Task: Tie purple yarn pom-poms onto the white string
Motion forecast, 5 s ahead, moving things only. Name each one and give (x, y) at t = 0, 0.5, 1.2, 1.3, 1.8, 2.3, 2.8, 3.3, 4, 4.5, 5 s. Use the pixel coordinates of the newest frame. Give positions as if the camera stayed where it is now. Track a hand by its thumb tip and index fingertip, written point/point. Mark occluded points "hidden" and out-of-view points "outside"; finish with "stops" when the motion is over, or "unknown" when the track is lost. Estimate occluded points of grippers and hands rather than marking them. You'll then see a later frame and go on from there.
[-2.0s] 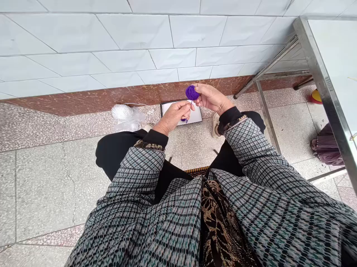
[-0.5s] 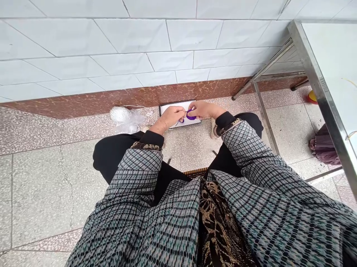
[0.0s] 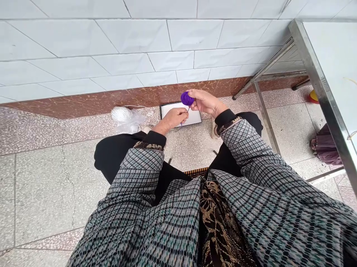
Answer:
large purple yarn ball: (187, 99) (188, 105) (191, 115) (190, 112) (185, 101) (188, 105) (192, 95) (190, 107) (188, 109) (194, 91) (191, 111)
left hand: (186, 116)/(186, 119) (184, 114)/(184, 118) (182, 114)/(182, 118) (182, 113)/(182, 117) (185, 116)/(185, 120) (184, 113)/(184, 117) (185, 111)/(183, 116) (185, 113)/(185, 117) (187, 115)/(186, 119) (188, 110)/(188, 111) (187, 109)/(183, 114)
right hand: (182, 93)/(186, 94) (184, 105)/(185, 102) (187, 120)/(189, 115) (186, 115)/(189, 110) (179, 96)/(184, 97) (185, 106)/(187, 102) (186, 86)/(190, 91) (188, 109)/(189, 104) (183, 107)/(185, 104) (189, 80)/(194, 88) (187, 114)/(189, 108)

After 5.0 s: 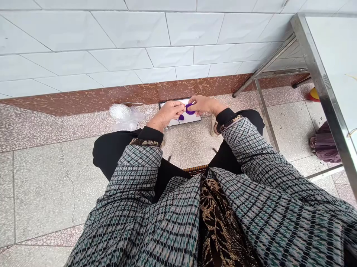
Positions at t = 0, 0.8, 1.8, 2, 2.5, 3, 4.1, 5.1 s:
large purple yarn ball: (190, 109) (191, 109) (187, 103) (188, 104) (190, 114) (187, 99) (191, 115) (190, 114)
right hand: (186, 112)/(189, 105) (189, 112)/(189, 106) (183, 101)/(186, 101) (181, 99)/(185, 101) (187, 118)/(188, 112) (181, 96)/(183, 95) (189, 119)/(187, 113) (187, 118)/(187, 113)

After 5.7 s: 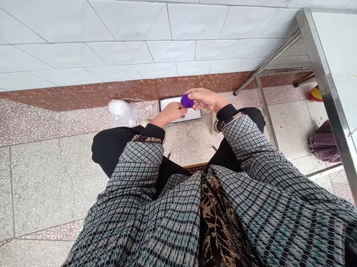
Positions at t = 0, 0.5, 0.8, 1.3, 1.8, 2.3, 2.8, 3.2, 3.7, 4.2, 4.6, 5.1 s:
large purple yarn ball: (187, 101) (189, 99) (188, 98) (191, 106) (189, 105) (191, 94) (191, 111) (189, 98) (191, 111) (189, 105) (187, 100) (190, 103)
small purple yarn ball: (182, 116) (182, 116) (182, 116) (181, 115) (179, 115) (178, 116) (176, 116) (179, 117) (175, 118) stops
right hand: (182, 98)/(185, 97) (186, 100)/(187, 96) (183, 96)/(186, 93) (186, 109)/(189, 105) (182, 105)/(186, 103) (183, 91)/(190, 93) (184, 112)/(189, 110) (185, 92)/(188, 94) (185, 111)/(189, 109) (180, 100)/(185, 102) (181, 98)/(185, 95) (182, 99)/(188, 101)

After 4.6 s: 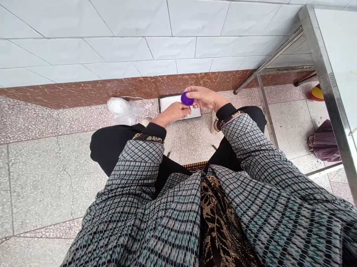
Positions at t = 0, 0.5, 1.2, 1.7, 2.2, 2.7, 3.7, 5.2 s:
large purple yarn ball: (187, 99) (190, 101) (191, 111) (189, 99) (191, 111) (189, 96) stops
left hand: (188, 111)/(189, 115) (183, 103)/(184, 107) (182, 106)/(183, 110) (185, 103)/(186, 107) (182, 107)/(182, 111) (187, 107)/(187, 111) (185, 105)/(186, 109) (185, 109)/(186, 111)
right hand: (181, 96)/(185, 94) (182, 98)/(188, 99) (186, 114)/(190, 110) (184, 95)/(187, 97) (187, 113)/(191, 111) (186, 90)/(189, 93) stops

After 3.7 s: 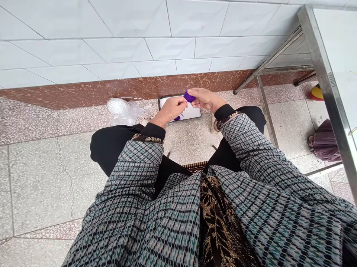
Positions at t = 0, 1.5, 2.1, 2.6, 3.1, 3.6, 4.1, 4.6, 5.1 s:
large purple yarn ball: (189, 96) (187, 95) (190, 100) (190, 107) (189, 96) (190, 103) (190, 97) (189, 106) (191, 101)
right hand: (184, 91)/(187, 94) (186, 93)/(188, 95) (186, 100)/(189, 100) (184, 106)/(188, 106) (188, 93)/(189, 95) (183, 102)/(186, 102) (187, 93)/(188, 96) (183, 106)/(187, 105) (184, 100)/(190, 100)

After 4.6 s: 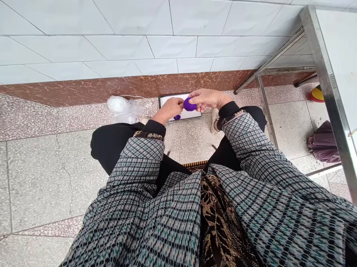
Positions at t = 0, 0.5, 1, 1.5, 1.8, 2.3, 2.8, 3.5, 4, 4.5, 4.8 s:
large purple yarn ball: (190, 105) (192, 100) (190, 100) (192, 98) (189, 93) (194, 109) (190, 92) (192, 108) (190, 90) (190, 108) (192, 96)
left hand: (184, 106)/(184, 110) (185, 103)/(186, 107) (185, 109)/(185, 111) (187, 107)/(187, 111) (190, 113)/(190, 116) (184, 106)/(185, 110) (188, 109)/(189, 113) (183, 102)/(183, 107) (188, 108)/(189, 111) (183, 103)/(183, 107) (188, 106)/(189, 109)
right hand: (184, 105)/(187, 104) (185, 99)/(190, 99) (186, 100)/(185, 97) (188, 100)/(191, 98) (184, 91)/(191, 91) (191, 113)/(192, 110) (183, 86)/(190, 89) (186, 110)/(190, 106) (185, 84)/(190, 87) (184, 110)/(188, 107) (186, 94)/(191, 94)

